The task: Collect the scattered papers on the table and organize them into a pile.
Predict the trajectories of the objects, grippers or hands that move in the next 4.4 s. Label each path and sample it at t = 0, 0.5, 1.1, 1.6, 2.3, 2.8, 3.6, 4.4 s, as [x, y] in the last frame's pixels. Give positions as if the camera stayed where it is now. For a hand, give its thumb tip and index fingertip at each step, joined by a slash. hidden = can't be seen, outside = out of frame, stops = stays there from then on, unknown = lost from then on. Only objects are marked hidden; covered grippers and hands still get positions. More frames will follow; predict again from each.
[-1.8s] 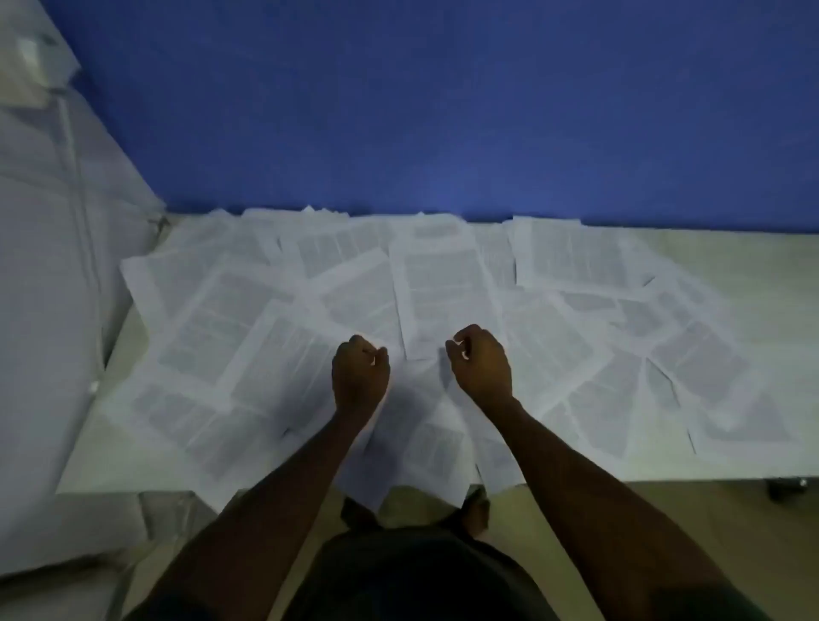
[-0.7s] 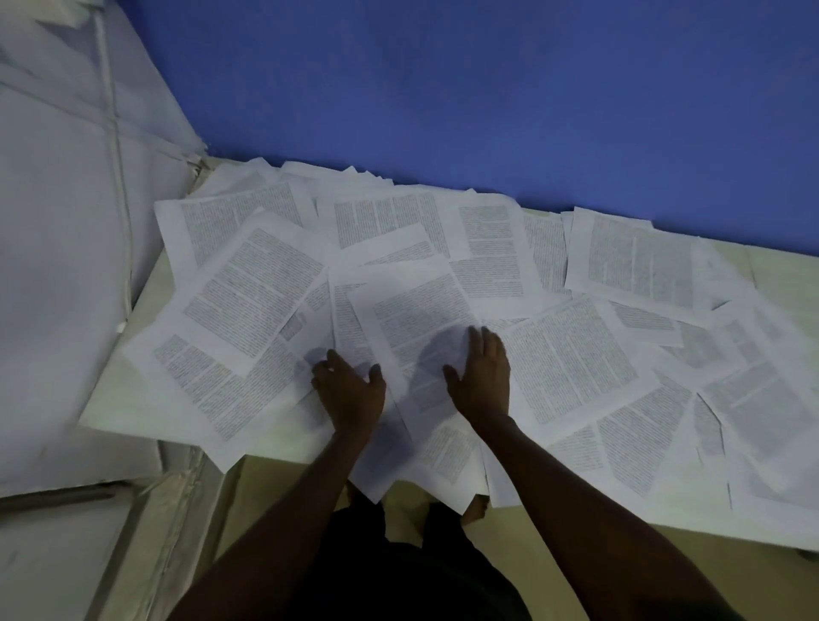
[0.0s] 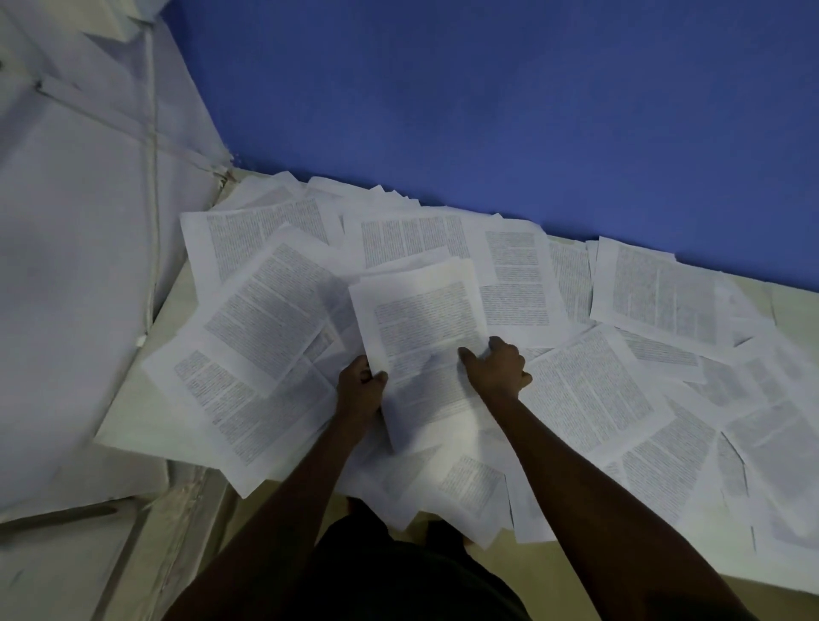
stack of printed white papers: [425, 348] [415, 336] [464, 356] [502, 319] [545, 382] [584, 435] [661, 455] [723, 470]
left hand: [385, 379]/[384, 373] [391, 356]/[388, 352] [487, 283]/[451, 203] [483, 322]/[461, 304] [519, 393]/[514, 370] [572, 425]/[528, 362] [657, 441]/[606, 408] [675, 419]/[621, 394]
right hand: [460, 349]/[484, 347] [435, 336]/[465, 311] [495, 332]/[492, 324] [586, 402]/[637, 441] [619, 429]/[617, 421] [611, 458]/[620, 454] [680, 461]/[682, 447] [756, 498]/[761, 496]

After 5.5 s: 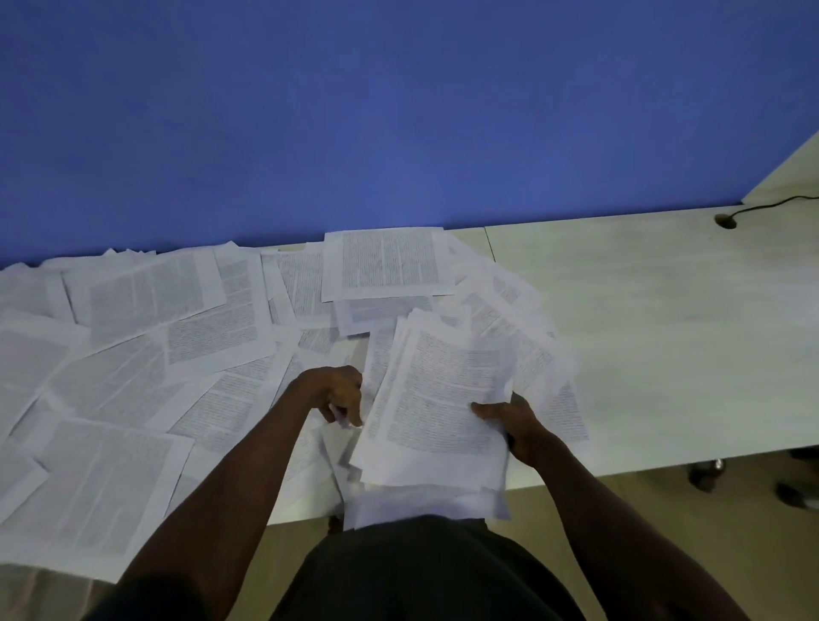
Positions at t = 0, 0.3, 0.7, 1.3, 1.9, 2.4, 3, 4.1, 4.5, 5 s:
stack of printed white papers: [438, 403] [436, 412] [434, 423] [370, 337] [399, 370] [408, 379] [410, 344] [431, 388] [401, 368] [411, 384]
left hand: [357, 426]/[361, 411] [399, 375]/[388, 357] [414, 398]/[406, 380] [352, 348]/[351, 341] [369, 345]/[368, 341] [367, 373]/[377, 371] [390, 319]/[388, 283] [401, 404]/[422, 378] [375, 346]/[367, 349] [331, 330]/[336, 337]
right hand: [466, 411]/[469, 393] [467, 413]/[468, 386] [463, 432]/[461, 412] [483, 438]/[486, 421] [513, 418]/[512, 405] [504, 438]/[512, 434] [509, 434]/[507, 418] [470, 383]/[469, 365] [449, 396]/[450, 390] [462, 425]/[464, 408]

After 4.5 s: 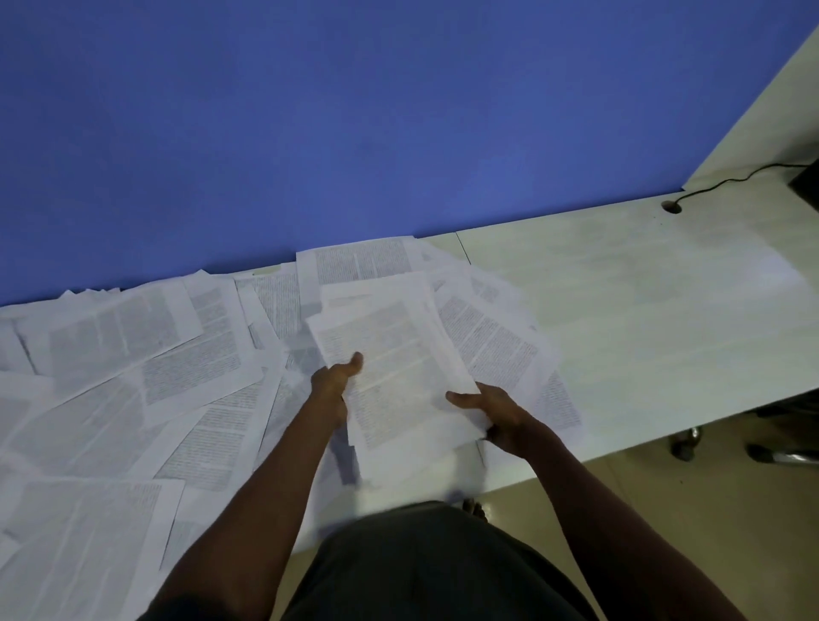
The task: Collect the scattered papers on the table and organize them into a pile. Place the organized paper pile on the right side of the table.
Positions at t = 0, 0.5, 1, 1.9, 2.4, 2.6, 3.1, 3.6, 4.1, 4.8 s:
stack of printed white papers: [394, 378] [406, 392] [403, 394] [402, 414] [457, 414] [517, 405] [616, 365] [634, 362] stops
stack of printed white papers: [489, 343] [489, 343] [489, 343] [489, 343] [489, 343] [489, 343] [489, 343] [611, 288] [627, 306] [566, 257]
left hand: [366, 358]/[357, 363] [321, 347]/[326, 354] [353, 372]/[350, 365] [365, 382]/[365, 380] [434, 389]/[429, 384] [503, 383]/[493, 375] [606, 359]/[594, 354] [521, 370]/[484, 347] [502, 398]/[462, 371] [456, 345]/[451, 328]
right hand: [447, 398]/[446, 392] [463, 425]/[462, 408] [447, 417]/[448, 398] [426, 423]/[426, 410] [484, 395]/[484, 392] [544, 377]/[540, 375] [663, 345]/[670, 343] [549, 339]/[541, 324] [514, 384]/[568, 360] [503, 349]/[506, 355]

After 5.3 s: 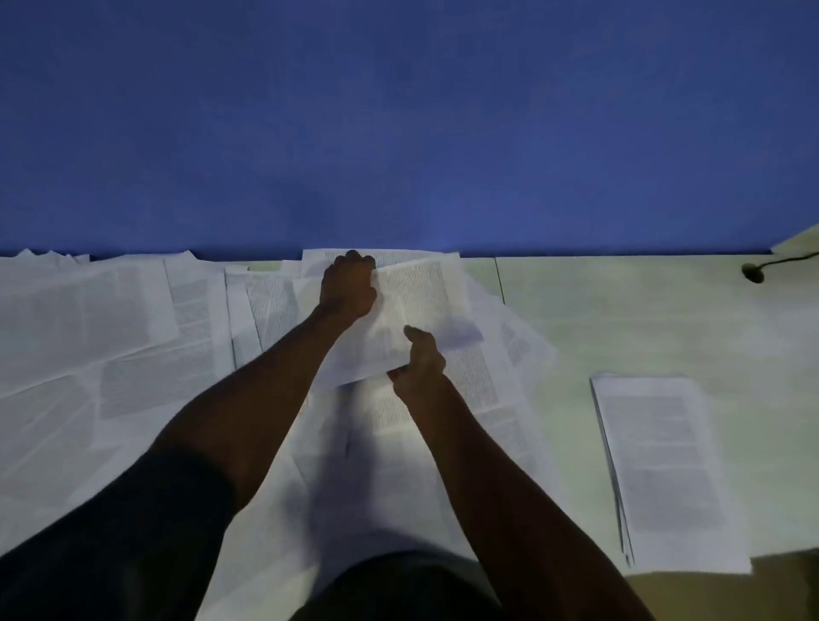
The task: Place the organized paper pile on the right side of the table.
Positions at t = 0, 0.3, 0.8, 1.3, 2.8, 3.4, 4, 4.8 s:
stack of printed white papers: [390, 320] [387, 296] [397, 325] [381, 381] [405, 403] [420, 427] [423, 435] [412, 427]
left hand: [372, 283]/[370, 271] [359, 280]/[366, 257] [382, 307]/[372, 276] [355, 387]/[322, 377] [331, 376]/[285, 396] [348, 394]/[335, 381] [345, 408]/[311, 391] [356, 393]/[306, 397]
right hand: [399, 330]/[403, 339] [384, 300]/[400, 315] [389, 317]/[395, 323] [415, 386]/[435, 377] [439, 408]/[438, 393] [461, 423]/[470, 412] [459, 416]/[497, 402] [425, 442]/[453, 434]

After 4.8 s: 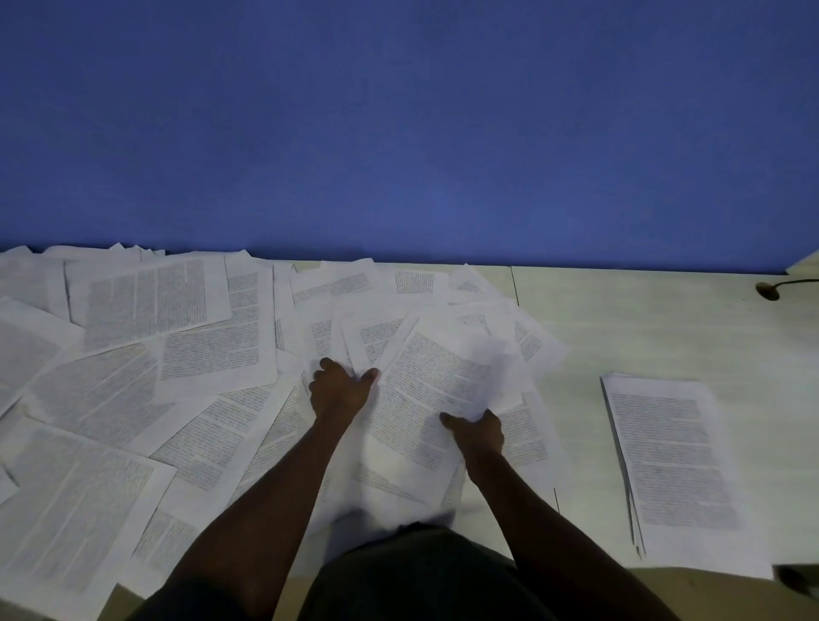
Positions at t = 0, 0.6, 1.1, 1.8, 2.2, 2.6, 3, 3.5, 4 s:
stack of printed white papers: [429, 403] [414, 385] [414, 387] [438, 392] [438, 379] [427, 375] [406, 382] [407, 393] [439, 390]
left hand: [379, 369]/[335, 373] [392, 366]/[349, 371] [403, 374]/[365, 346] [416, 389]/[397, 350] [414, 356]/[415, 343] [400, 364]/[397, 356] [408, 398]/[401, 387] [329, 362]/[333, 363] [363, 365]/[368, 366]
right hand: [439, 417]/[466, 417] [442, 384]/[469, 366] [417, 387]/[445, 373] [454, 397]/[485, 409] [469, 372]/[462, 355] [462, 378]/[460, 370] [446, 416]/[449, 397] [475, 431]/[471, 409] [471, 412]/[466, 404]

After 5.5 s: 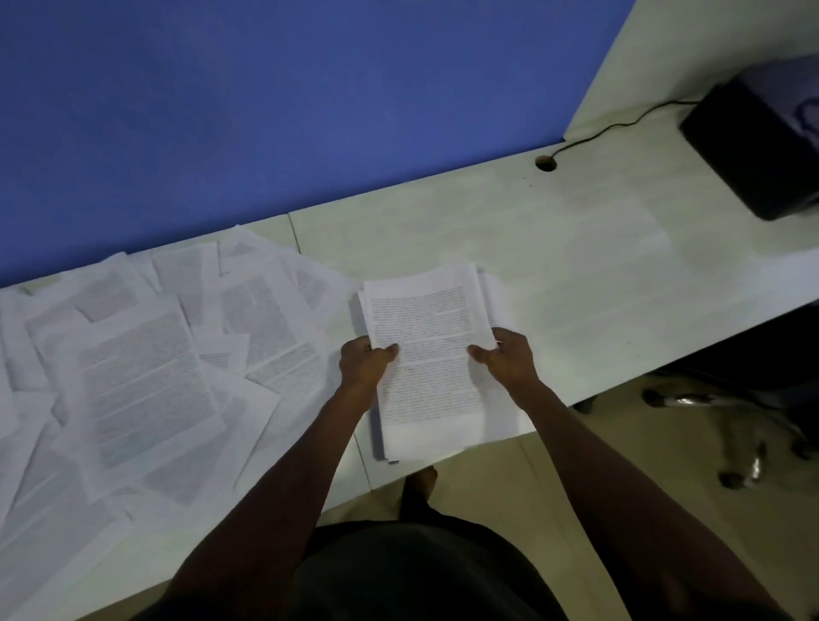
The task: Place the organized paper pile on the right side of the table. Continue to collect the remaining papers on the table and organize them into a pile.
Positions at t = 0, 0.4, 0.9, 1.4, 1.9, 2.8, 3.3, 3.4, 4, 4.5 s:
stack of printed white papers: [429, 359] [457, 363] [474, 328] stops
stack of printed white papers: [138, 391] [138, 391] [138, 391] [114, 391] [194, 387] [214, 407] [86, 372] [66, 403] outside [9, 363]
left hand: [400, 348]/[391, 341] [413, 359]/[393, 351] [200, 431]/[195, 430] [91, 442]/[73, 461] [75, 423]/[85, 428] [173, 370]/[156, 312] [61, 426]/[61, 418] [42, 451]/[28, 440] outside outside
right hand: [469, 350]/[473, 341] [482, 339]/[500, 319] [239, 380]/[242, 370] [164, 381]/[192, 354] [235, 366]/[234, 355] [212, 375]/[217, 358] [114, 370]/[131, 359] [95, 386]/[99, 368] outside/[3, 350] [19, 360]/[42, 339]

